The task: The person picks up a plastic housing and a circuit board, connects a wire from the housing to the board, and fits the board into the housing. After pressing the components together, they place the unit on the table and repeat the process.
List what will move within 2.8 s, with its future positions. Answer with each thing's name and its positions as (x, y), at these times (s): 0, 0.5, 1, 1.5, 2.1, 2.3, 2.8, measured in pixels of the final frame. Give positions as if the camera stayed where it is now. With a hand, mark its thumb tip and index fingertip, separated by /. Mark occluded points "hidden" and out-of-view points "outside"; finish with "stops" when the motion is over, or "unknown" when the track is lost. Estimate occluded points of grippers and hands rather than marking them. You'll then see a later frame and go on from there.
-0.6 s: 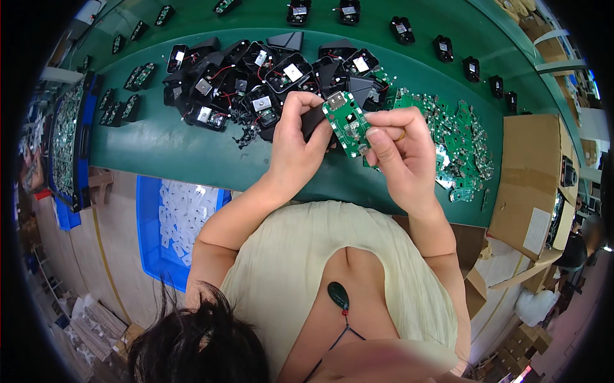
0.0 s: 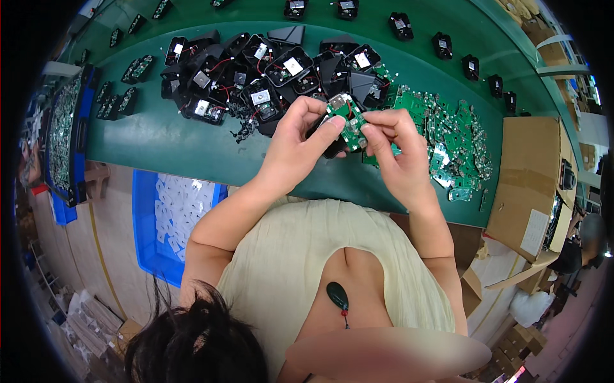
green circuit board: (348, 122) (341, 118) (346, 113) (345, 117) (343, 114) stops
black plastic housing with wire: (322, 127) (311, 117) stops
left hand: (340, 121)/(334, 109) (335, 110)/(335, 91) (343, 120)/(343, 111) (336, 123)/(338, 105) (337, 122)/(333, 93) stops
right hand: (367, 127)/(370, 118) (364, 118)/(369, 111) (365, 129)/(364, 117) (362, 119)/(366, 113) (366, 128)/(361, 112) (365, 127)/(358, 112) (364, 124)/(364, 117)

